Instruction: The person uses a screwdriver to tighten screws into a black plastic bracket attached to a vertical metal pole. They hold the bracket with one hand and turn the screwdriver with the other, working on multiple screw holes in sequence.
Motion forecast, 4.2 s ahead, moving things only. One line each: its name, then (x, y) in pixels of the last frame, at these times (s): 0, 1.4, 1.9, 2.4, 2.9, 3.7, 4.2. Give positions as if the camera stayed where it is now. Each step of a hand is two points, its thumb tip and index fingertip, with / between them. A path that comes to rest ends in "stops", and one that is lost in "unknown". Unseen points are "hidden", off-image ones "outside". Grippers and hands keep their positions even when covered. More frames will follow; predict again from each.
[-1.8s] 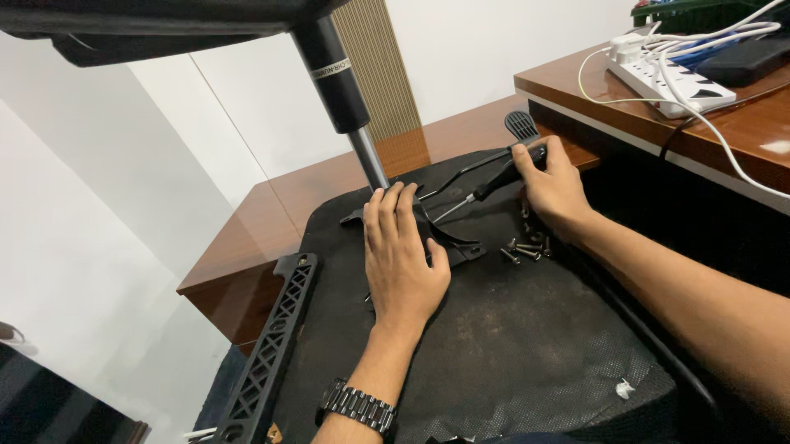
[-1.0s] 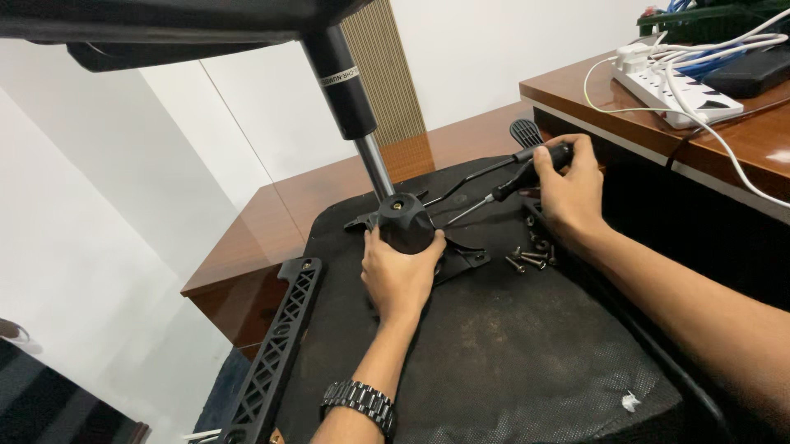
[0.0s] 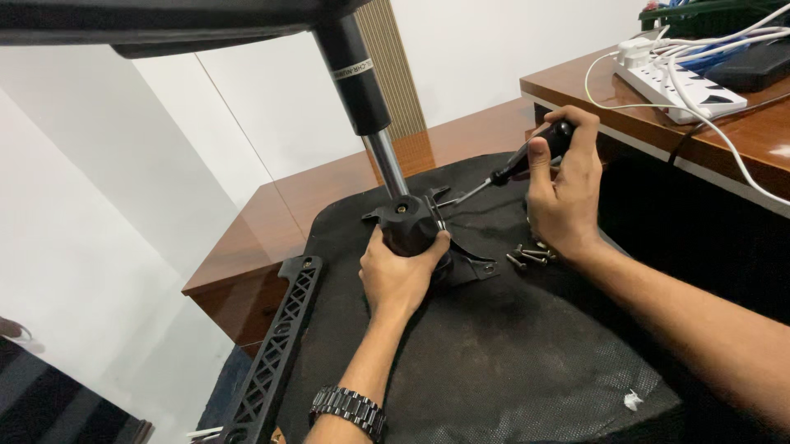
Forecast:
black-handled screwdriver: (512, 166) (499, 178) stops
left hand: (448, 237)/(412, 231) (447, 240)/(411, 192) (442, 242)/(417, 202) stops
right hand: (531, 137)/(553, 120) (509, 158)/(526, 152) (516, 153)/(528, 142) (525, 148)/(529, 132) (524, 148)/(529, 124) (520, 148)/(527, 137) (521, 150)/(531, 148)

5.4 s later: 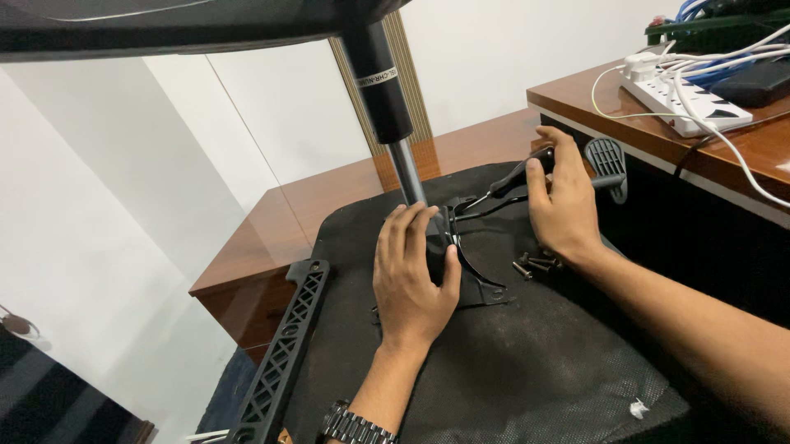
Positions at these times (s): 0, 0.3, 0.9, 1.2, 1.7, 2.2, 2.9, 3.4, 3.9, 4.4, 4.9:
left hand: (451, 250)/(430, 209) (451, 249)/(430, 210) (451, 250)/(430, 209) (450, 250)/(429, 211) (448, 249)/(429, 209) (451, 251)/(429, 209) (449, 250)/(429, 211) (450, 251)/(428, 209) (450, 250)/(428, 207) (450, 247)/(414, 193) (448, 249)/(431, 209)
right hand: (533, 162)/(544, 133) (535, 159)/(541, 141) (539, 159)/(548, 126) (529, 162)/(535, 150) (535, 163)/(533, 130) (534, 161)/(549, 126) (532, 165)/(532, 138) (530, 165)/(540, 137) (528, 162)/(544, 147) (526, 162)/(543, 158) (531, 159)/(535, 138)

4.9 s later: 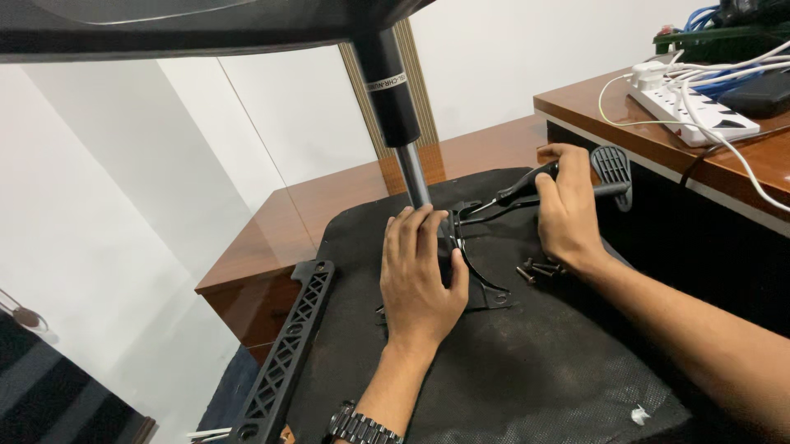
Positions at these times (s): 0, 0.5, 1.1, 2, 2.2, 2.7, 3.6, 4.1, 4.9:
right hand: (539, 166)/(543, 145) (539, 169)/(549, 145) (538, 170)/(551, 162) (551, 174)/(555, 153) (557, 173)/(557, 145) (555, 170)/(559, 146) (555, 167)/(557, 147) (551, 166)/(559, 151) (550, 173)/(564, 153)

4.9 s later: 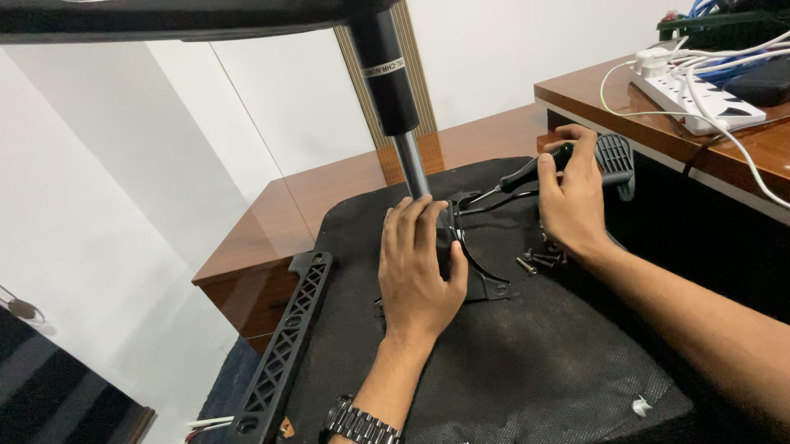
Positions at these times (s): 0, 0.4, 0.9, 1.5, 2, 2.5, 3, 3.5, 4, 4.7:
right hand: (549, 161)/(563, 141) (555, 159)/(562, 132) (559, 164)/(559, 135) (558, 162)/(563, 137) (547, 154)/(554, 145) (559, 162)/(558, 141) (557, 154)/(560, 132) (554, 156)/(556, 131) (551, 152)/(557, 125) (546, 151)/(548, 149)

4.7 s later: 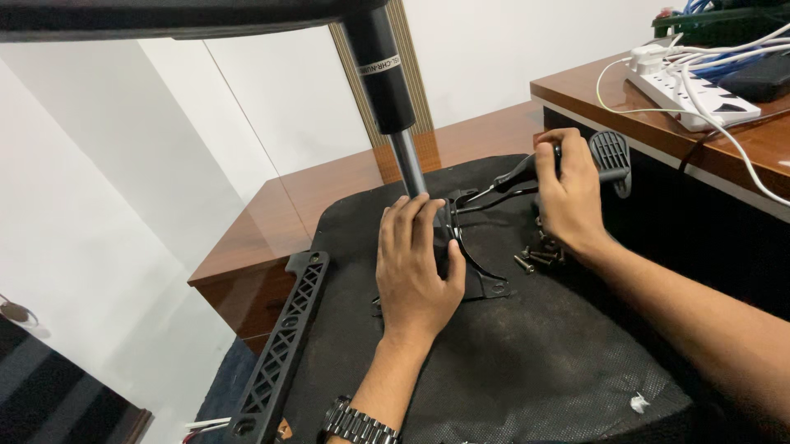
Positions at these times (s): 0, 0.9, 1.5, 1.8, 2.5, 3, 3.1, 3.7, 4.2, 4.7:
right hand: (544, 149)/(546, 147) (537, 155)/(547, 156) (545, 151)/(547, 137) (537, 154)/(548, 150) (542, 154)/(552, 132) (542, 155)/(555, 131) (529, 156)/(552, 139) (531, 157)/(544, 148) (530, 159)/(543, 155) (535, 155)/(545, 150)

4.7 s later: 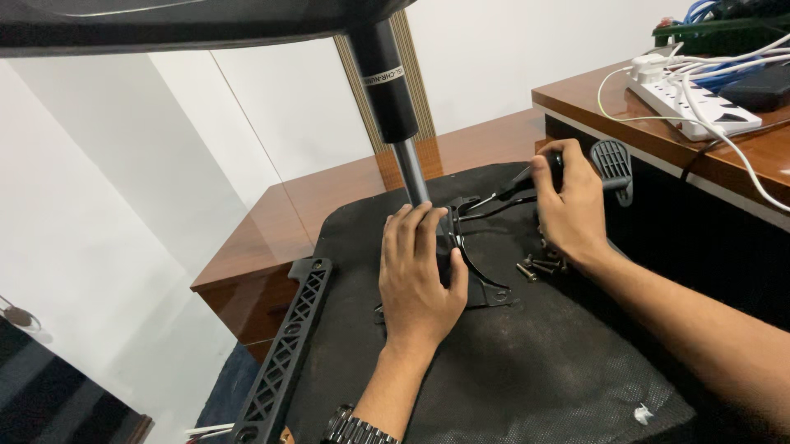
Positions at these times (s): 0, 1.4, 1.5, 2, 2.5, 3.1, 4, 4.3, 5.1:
right hand: (538, 163)/(548, 158) (525, 173)/(544, 153) (539, 167)/(545, 149) (540, 166)/(546, 153) (541, 161)/(544, 149) (541, 168)/(554, 153) (533, 168)/(549, 152) (536, 168)/(556, 151) (525, 175)/(548, 143)

